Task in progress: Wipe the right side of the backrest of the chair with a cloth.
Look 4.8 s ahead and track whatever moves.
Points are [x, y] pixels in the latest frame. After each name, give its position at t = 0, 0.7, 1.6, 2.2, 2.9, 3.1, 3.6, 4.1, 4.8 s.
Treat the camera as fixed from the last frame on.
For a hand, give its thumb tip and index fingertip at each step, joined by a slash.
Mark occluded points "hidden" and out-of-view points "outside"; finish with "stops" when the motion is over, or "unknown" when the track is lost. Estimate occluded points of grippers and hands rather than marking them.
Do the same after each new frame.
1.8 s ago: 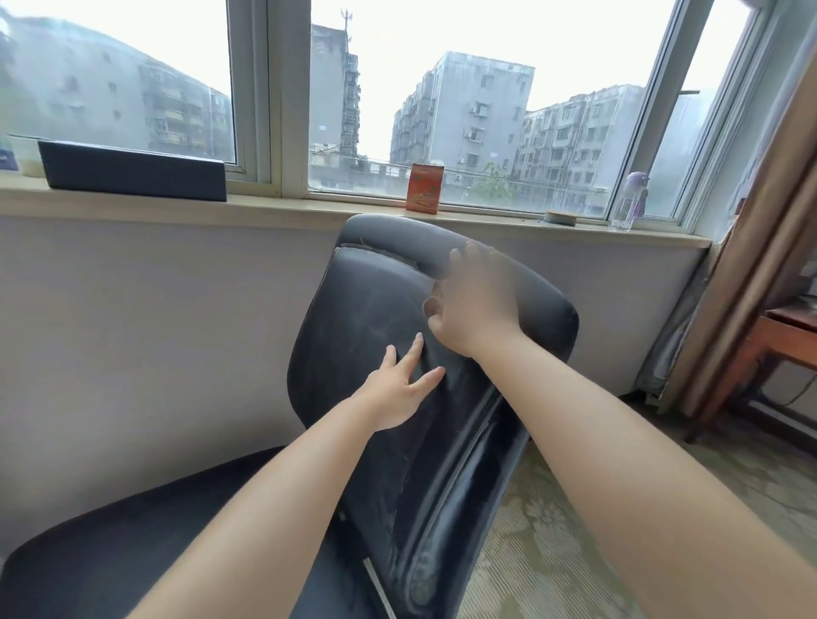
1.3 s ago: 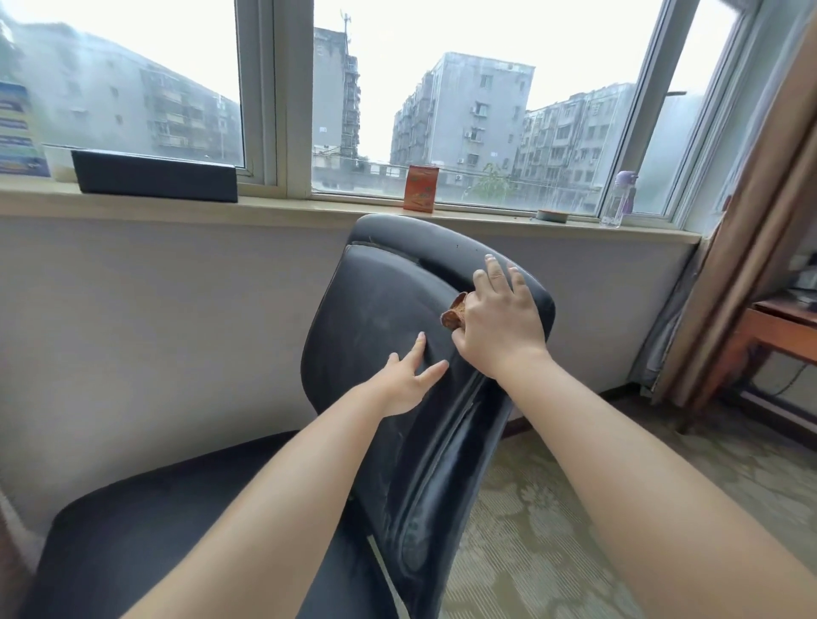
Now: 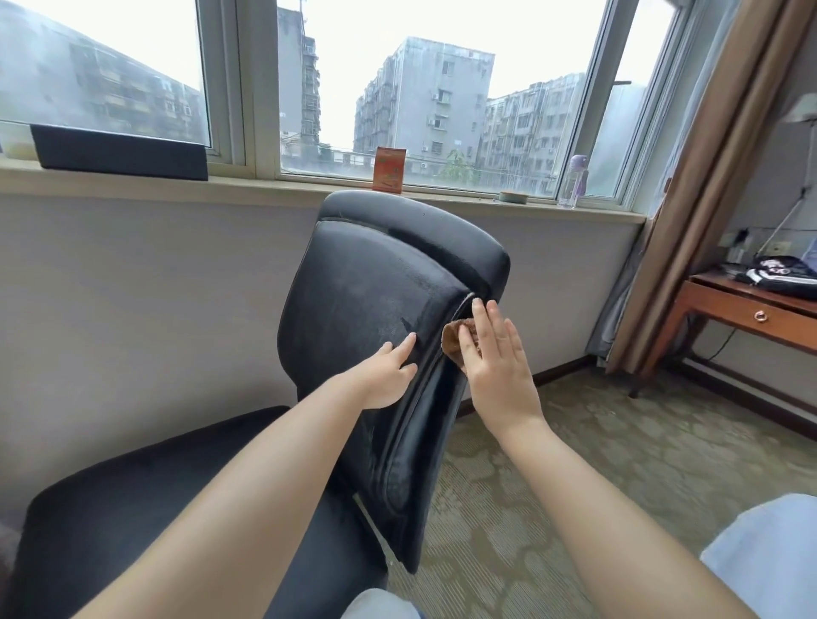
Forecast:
brown cloth: [457, 340] [450, 350] [425, 409] [420, 423] [424, 423] [415, 440] [404, 469] [410, 454] [394, 424]
left hand: [411, 363]/[410, 331] [412, 374]/[414, 334] [371, 433]/[404, 364] [376, 464]/[399, 378] [360, 492]/[394, 403] [356, 491]/[390, 403] [350, 485]/[382, 404] [359, 486]/[384, 402] [330, 466]/[352, 396]
right hand: [487, 350]/[473, 327] [473, 379]/[456, 349] [454, 462]/[427, 419] [439, 484]/[418, 434] [439, 463]/[419, 418] [432, 477]/[410, 429] [435, 516]/[409, 480] [441, 506]/[413, 468] [419, 449]/[393, 406]

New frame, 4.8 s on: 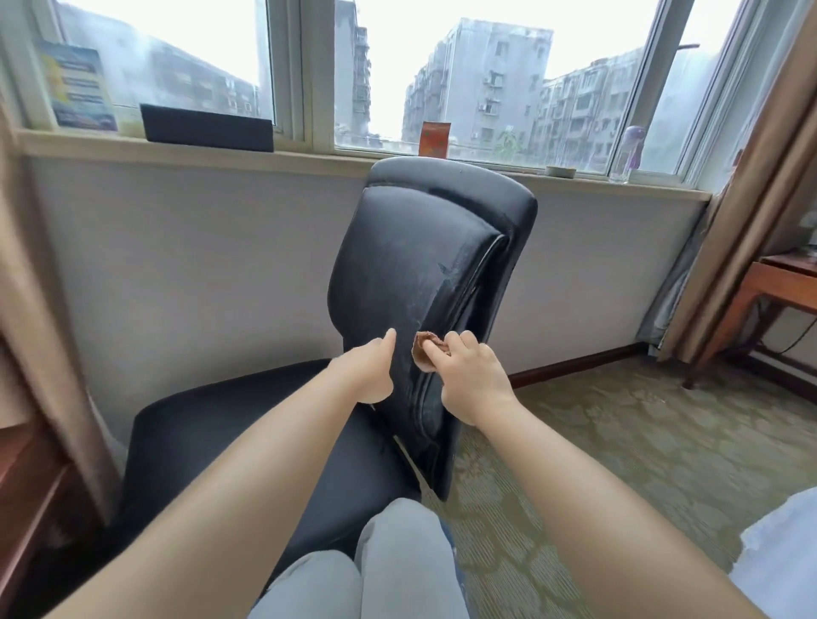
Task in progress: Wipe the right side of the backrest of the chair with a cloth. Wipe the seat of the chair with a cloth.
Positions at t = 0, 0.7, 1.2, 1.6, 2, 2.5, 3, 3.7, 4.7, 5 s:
brown cloth: [428, 350] [348, 360] [317, 389] [282, 415] [278, 431] [300, 441] stops
black leather swivel chair: [370, 389] [370, 389] [370, 389] [370, 389] [370, 389] [355, 409] [347, 395] [338, 392] stops
left hand: [372, 375]/[392, 324] [302, 387]/[316, 339] [255, 419]/[277, 369] [220, 456]/[245, 412] [244, 480]/[243, 441] [240, 486]/[239, 460] [252, 494]/[252, 468] [245, 489]/[252, 463] [257, 517]/[257, 486] [264, 527]/[263, 496]
right hand: [447, 367]/[426, 332] [365, 368]/[348, 357] [335, 398]/[321, 385] [300, 425]/[282, 418] [289, 447]/[283, 431] [263, 505]/[281, 482] [281, 502]/[291, 479] [269, 497]/[297, 475] [280, 505]/[300, 476] [288, 509]/[305, 480]

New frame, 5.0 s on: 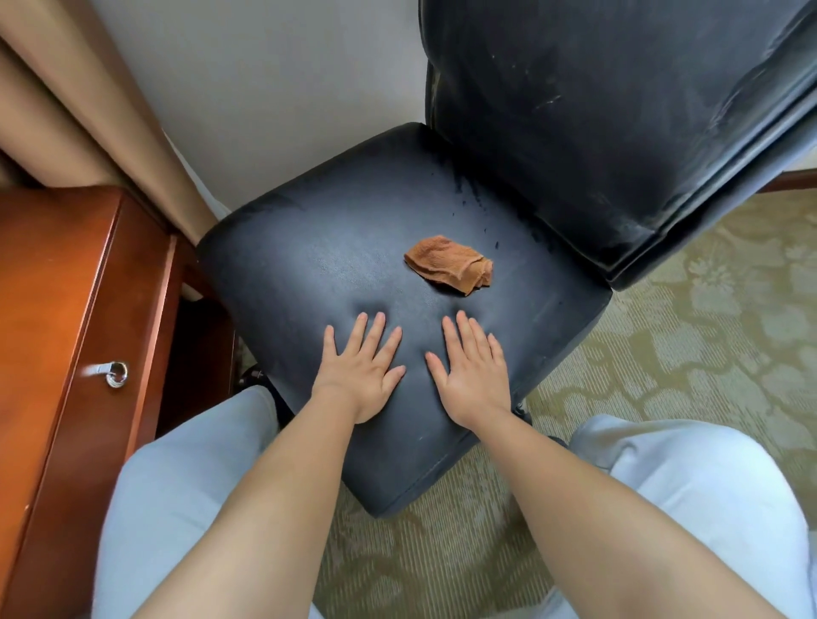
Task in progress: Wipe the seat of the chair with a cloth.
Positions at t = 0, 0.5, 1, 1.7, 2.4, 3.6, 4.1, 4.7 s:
black leather swivel chair: [507, 202] [506, 206] [500, 205] [499, 207] [499, 203] [493, 200] [497, 200] [490, 188]
left hand: [402, 362]/[396, 321] [380, 362]/[390, 324] [340, 430]/[382, 327] [319, 428]/[374, 330] [323, 426]/[376, 328] [370, 450]/[401, 336] [396, 465]/[422, 342] [436, 466]/[455, 345]
right hand: [433, 354]/[448, 312] [435, 351]/[450, 314] [425, 346]/[451, 314] [399, 364]/[428, 327] [398, 362]/[427, 327] [430, 367]/[452, 329] [449, 373]/[464, 330] [480, 363]/[484, 319]

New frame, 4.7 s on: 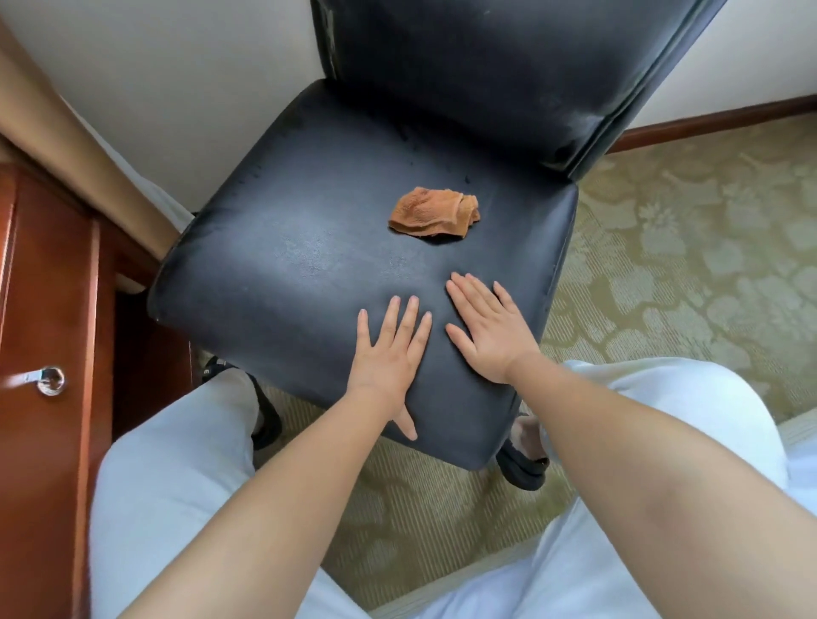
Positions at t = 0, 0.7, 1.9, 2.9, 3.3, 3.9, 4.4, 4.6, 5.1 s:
brown cloth: [434, 213] [434, 213] [434, 213] [435, 180] [427, 175] [442, 243] [447, 229] [453, 239] [449, 258]
black leather swivel chair: [444, 138] [442, 128] [356, 133] [327, 136] [327, 135] [329, 135] [313, 153] stops
left hand: [417, 428]/[424, 306] [425, 367]/[413, 298] [436, 246]/[431, 213] [378, 241]/[369, 208] [377, 242]/[369, 212] [389, 253]/[373, 220] [411, 261]/[387, 231] [384, 251]/[373, 234] [400, 264]/[391, 230]
right hand: [451, 321]/[450, 277] [453, 301]/[470, 271] [495, 234]/[507, 212] [413, 204]/[439, 172] [414, 185]/[424, 171] [434, 248]/[445, 234] [448, 239]/[454, 221] [444, 258]/[459, 238] [441, 278]/[455, 253]

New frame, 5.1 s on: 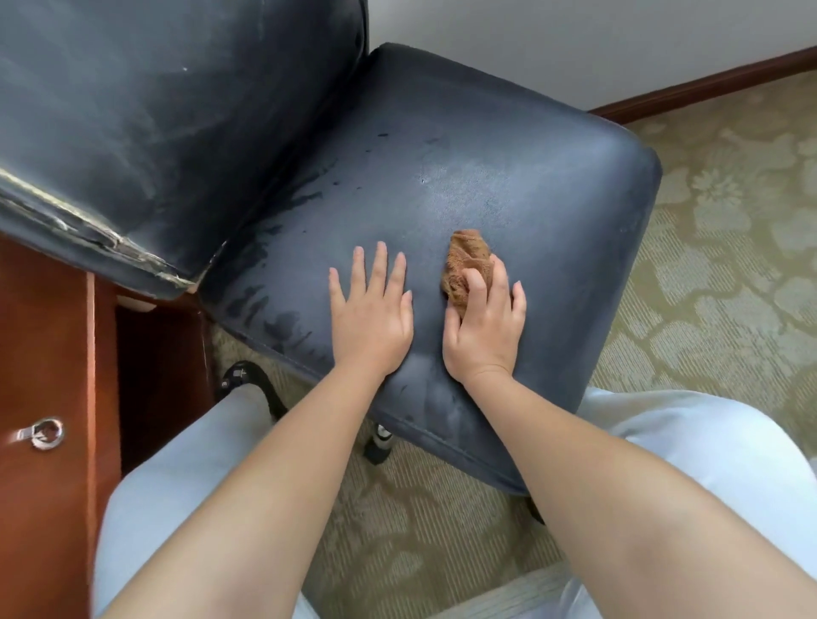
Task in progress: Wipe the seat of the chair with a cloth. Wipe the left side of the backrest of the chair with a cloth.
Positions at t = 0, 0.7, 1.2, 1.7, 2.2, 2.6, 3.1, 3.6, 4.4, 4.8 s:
brown cloth: [466, 265] [493, 233] [481, 270] [505, 302] [546, 340] [610, 496] outside hidden hidden hidden
black leather swivel chair: [304, 166] [274, 269] [277, 287] [300, 312] [314, 289] [314, 289] [314, 289] [297, 299] [263, 292] [262, 302]
left hand: [405, 291]/[395, 250] [447, 295]/[430, 255] [429, 321]/[412, 281] [445, 384]/[439, 315] [487, 481]/[497, 408] outside outside unknown
right hand: [453, 303]/[468, 274] [482, 260]/[502, 240] [471, 286]/[481, 258] [485, 321]/[501, 287] [517, 361]/[539, 310] [555, 514]/[584, 422] outside/[576, 610] unknown

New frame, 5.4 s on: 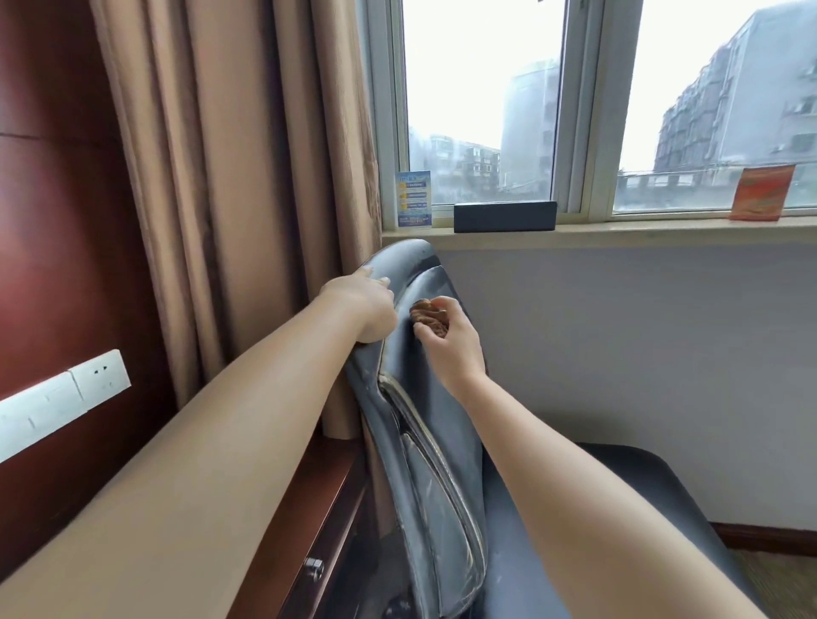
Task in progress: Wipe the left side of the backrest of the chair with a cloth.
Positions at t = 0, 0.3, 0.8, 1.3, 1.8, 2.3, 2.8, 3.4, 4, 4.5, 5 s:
brown cloth: [430, 316] [419, 316] [411, 303] [409, 288] [413, 293] [404, 288] [414, 304] [413, 292] [408, 326] [410, 291] [408, 303]
black leather swivel chair: [483, 510] [483, 499] stops
left hand: [378, 302]/[383, 292] [377, 294]/[381, 292] [387, 284]/[391, 292] [377, 283]/[384, 296] [381, 279]/[389, 293] [379, 281]/[387, 298] [383, 286]/[385, 293] [386, 281]/[389, 290] [382, 278]/[396, 278] stops
right hand: [413, 326]/[420, 306] [407, 313]/[410, 304] [406, 300]/[393, 294] [407, 284]/[395, 288] [404, 289]/[401, 286] [405, 291]/[400, 297] [401, 306]/[390, 301] [402, 292]/[397, 291] [400, 327]/[387, 317] [397, 297]/[389, 295] [393, 305]/[389, 311]

